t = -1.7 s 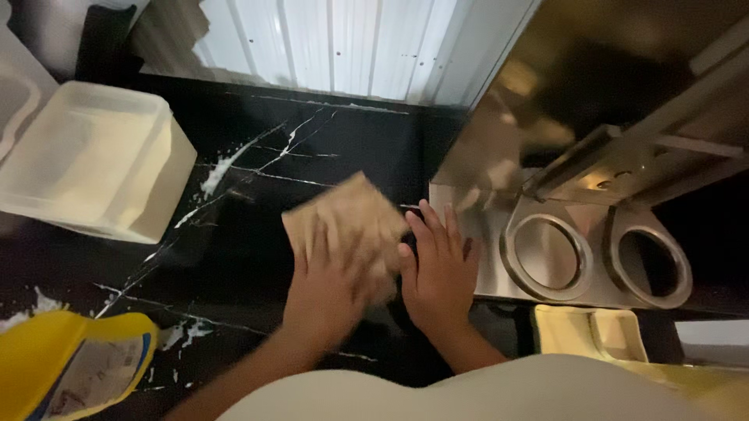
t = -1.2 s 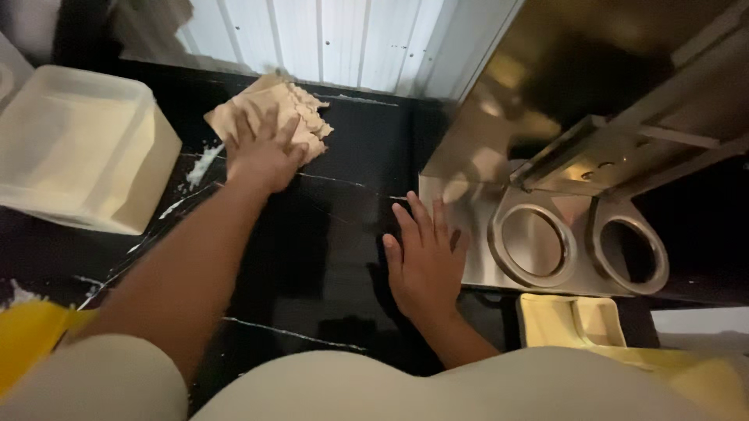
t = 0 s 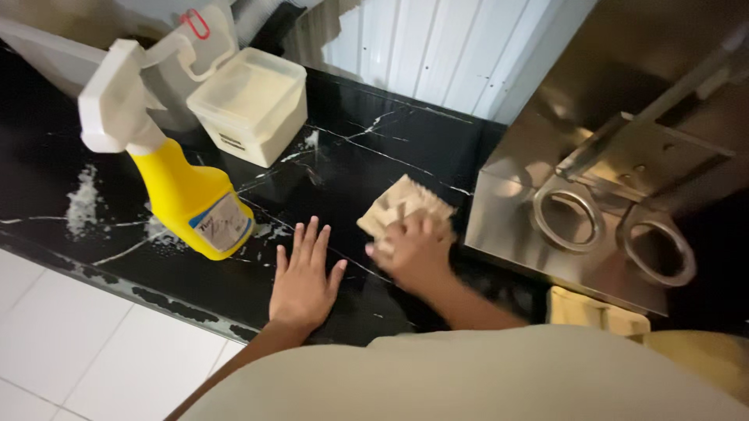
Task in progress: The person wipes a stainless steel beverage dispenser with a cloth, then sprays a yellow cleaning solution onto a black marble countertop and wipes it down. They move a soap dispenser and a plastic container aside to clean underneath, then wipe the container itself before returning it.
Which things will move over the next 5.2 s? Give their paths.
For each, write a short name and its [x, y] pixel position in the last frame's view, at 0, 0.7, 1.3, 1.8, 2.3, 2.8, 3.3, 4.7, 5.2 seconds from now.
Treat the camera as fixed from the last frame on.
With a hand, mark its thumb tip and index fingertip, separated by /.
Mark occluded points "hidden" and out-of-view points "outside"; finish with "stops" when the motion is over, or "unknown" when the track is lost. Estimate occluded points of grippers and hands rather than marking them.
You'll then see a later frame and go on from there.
beige cleaning cloth: [406, 214] [409, 222] [567, 56] [478, 138] [364, 191] [399, 224] [417, 189] [398, 154] [370, 100]
yellow spray bottle: [178, 185] [178, 185] [178, 185] [178, 185] [178, 185] [178, 185] [178, 185] [177, 180] [192, 165]
left hand: [342, 264]/[323, 226] [395, 219]/[385, 199] [562, 31]/[563, 12] [444, 135]/[465, 136] [342, 226]/[333, 201] [351, 229]/[333, 201] [321, 275]/[299, 240] [221, 213]/[180, 211] [230, 196]/[192, 190]
right hand: [379, 255]/[392, 232] [425, 185]/[411, 193] [576, 100]/[553, 89] [448, 156]/[478, 126] [350, 250]/[351, 217] [355, 284]/[368, 240] [373, 206]/[380, 178] [361, 179]/[371, 157] [333, 121]/[339, 90]

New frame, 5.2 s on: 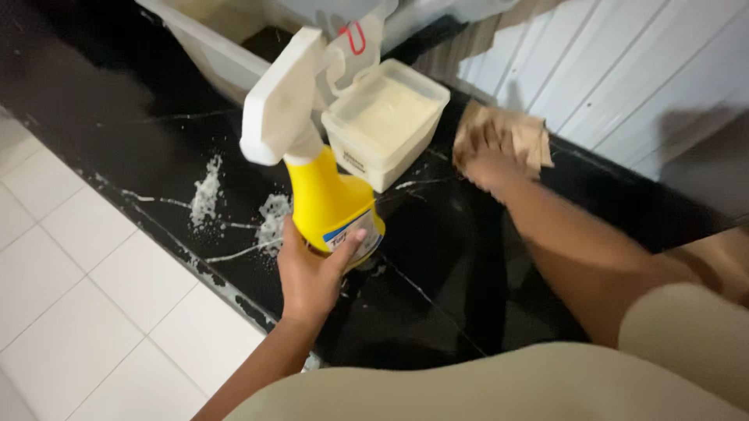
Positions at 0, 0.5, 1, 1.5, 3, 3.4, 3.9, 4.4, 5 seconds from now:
beige cleaning cloth: [503, 140] [492, 170] [483, 142] [513, 253] [403, 256] [303, 268] [354, 284] [397, 362] [291, 309]
yellow spray bottle: [323, 187] [328, 189] [325, 192] [313, 233] [101, 409] outside outside [390, 299] [279, 388]
left hand: [360, 231]/[319, 214] [364, 225]/[319, 210] [362, 232]/[319, 215] [350, 266]/[305, 247] [240, 368]/[194, 351] [247, 390]/[199, 376] [279, 341]/[217, 325] [413, 276]/[369, 236] [268, 410]/[238, 385]
right hand: [457, 156]/[468, 122] [445, 197]/[456, 173] [456, 170]/[462, 143] [454, 271]/[466, 236] [376, 300]/[372, 260] [314, 319]/[286, 300] [353, 334]/[336, 308] outside [305, 355]/[253, 337]

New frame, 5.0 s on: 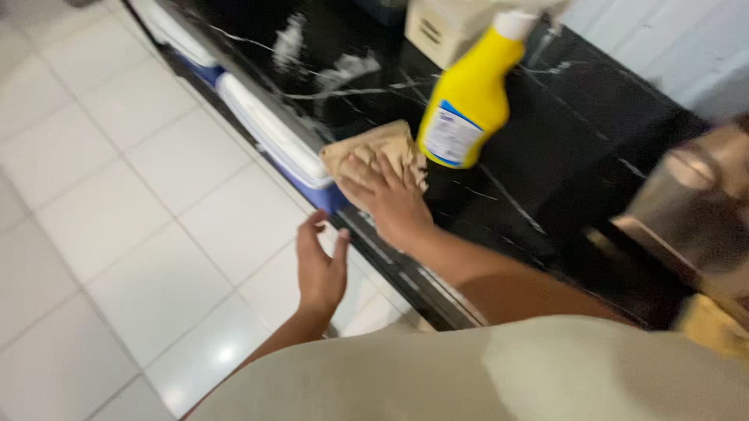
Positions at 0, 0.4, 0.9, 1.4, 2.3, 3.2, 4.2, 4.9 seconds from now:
beige cleaning cloth: [374, 161] [373, 144] [617, 292] [501, 211] [376, 61] [354, 27] [344, 14] [436, 137]
yellow spray bottle: [474, 88] [474, 88] [474, 88] [490, 73] [208, 35] [192, 31] outside outside
left hand: [346, 233]/[321, 212] [323, 204]/[317, 185] [387, 171]/[383, 140] [470, 166]/[467, 108] [267, 112]/[225, 106] [255, 103]/[213, 96] [256, 75]/[213, 63] [318, 64]/[251, 36]
right hand: [377, 204]/[339, 177] [381, 186]/[348, 158] [528, 271]/[534, 240] [463, 247]/[474, 215] [348, 90]/[354, 86] [326, 84]/[326, 66] [320, 40]/[320, 9] [416, 172]/[411, 151]

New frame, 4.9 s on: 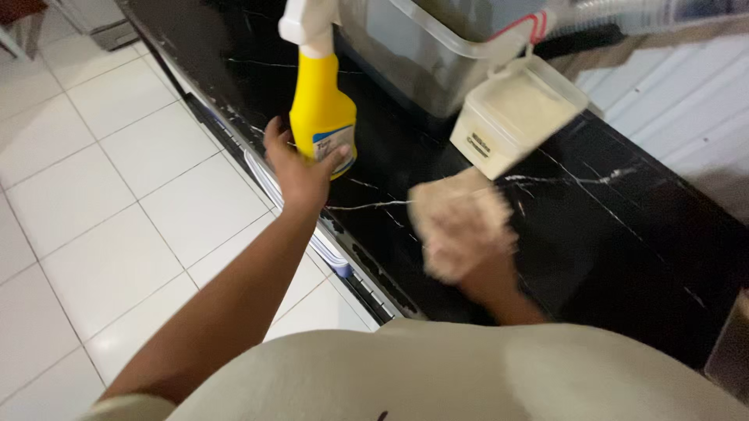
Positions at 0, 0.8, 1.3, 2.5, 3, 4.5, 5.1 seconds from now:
beige cleaning cloth: [461, 220] [584, 210] [581, 216] [524, 141] [530, 141] [574, 153] [528, 184]
yellow spray bottle: [320, 99] [341, 100] stops
small lidded plastic container of creamer powder: [517, 117] [531, 97] [534, 129] [514, 187] [510, 188] [499, 190] [463, 189]
left hand: [344, 152]/[277, 123] [503, 164]/[462, 80] [498, 181]/[462, 100] [491, 239]/[428, 149] [499, 233]/[465, 154] [481, 179]/[423, 144] [448, 203]/[393, 154]
right hand: [440, 254]/[436, 233] [541, 224]/[555, 200] [573, 240]/[574, 225] [531, 145]/[531, 126] [515, 166]/[520, 150] [535, 190]/[553, 139] [557, 178]/[549, 173]

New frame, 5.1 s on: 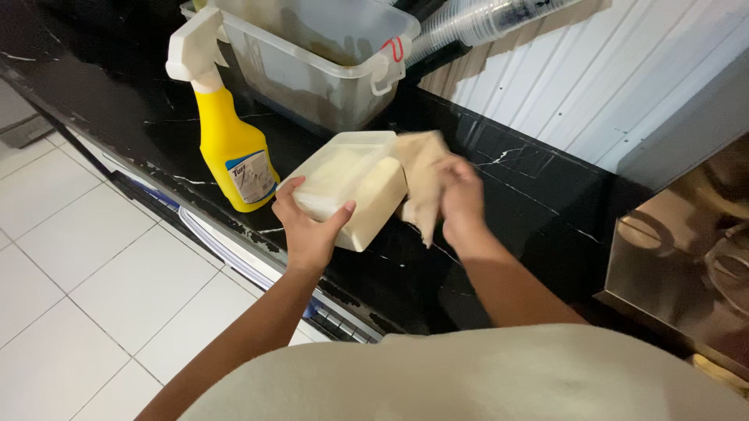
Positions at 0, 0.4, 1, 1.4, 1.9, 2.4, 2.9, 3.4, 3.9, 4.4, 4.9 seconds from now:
beige cleaning cloth: [423, 175] [364, 185] [363, 193] [378, 171] [384, 186] [383, 158] [378, 185] [347, 202] [411, 207] [398, 178] [446, 192]
small lidded plastic container of creamer powder: [345, 187] [361, 188] [365, 185] [370, 187] [370, 187] [363, 196] [365, 190] [371, 184] [362, 184] [362, 184] [371, 188]
left hand: [352, 206]/[298, 176] [380, 251]/[315, 177] [370, 238]/[295, 170] [383, 215]/[341, 159] [392, 239]/[338, 171] [391, 239]/[317, 184] [385, 240]/[312, 180] [368, 221]/[320, 181] [382, 239]/[321, 182] [379, 239]/[323, 180] [374, 196]/[324, 161]
right hand: [442, 165]/[436, 163] [357, 211]/[352, 192] [359, 234]/[335, 218] [372, 208]/[343, 160] [376, 199]/[390, 174] [340, 171]/[339, 133] [361, 194]/[355, 177] [327, 228]/[315, 185] [407, 189]/[402, 163] [387, 172]/[389, 148] [451, 181]/[437, 172]

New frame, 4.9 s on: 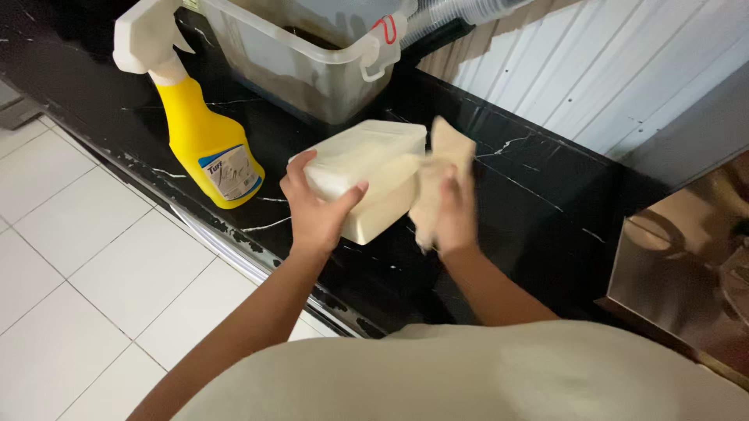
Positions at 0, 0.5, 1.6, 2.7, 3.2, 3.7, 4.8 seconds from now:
beige cleaning cloth: [440, 181] [400, 135] [443, 187] [441, 157] [415, 221] [372, 208] [403, 138]
small lidded plastic container of creamer powder: [360, 178] [358, 177] [384, 176] [380, 177] [361, 198] [370, 196] [369, 207]
left hand: [364, 186]/[310, 148] [348, 172]/[305, 166] [404, 209]/[393, 148] [370, 183]/[306, 192] [344, 182]/[322, 174] [333, 176]/[328, 167] [361, 200]/[353, 153]
right hand: [446, 170]/[431, 159] [395, 154]/[401, 116] [463, 174]/[438, 170] [453, 139]/[424, 144] [428, 199]/[392, 200] [355, 247]/[358, 201] [399, 147]/[404, 127]

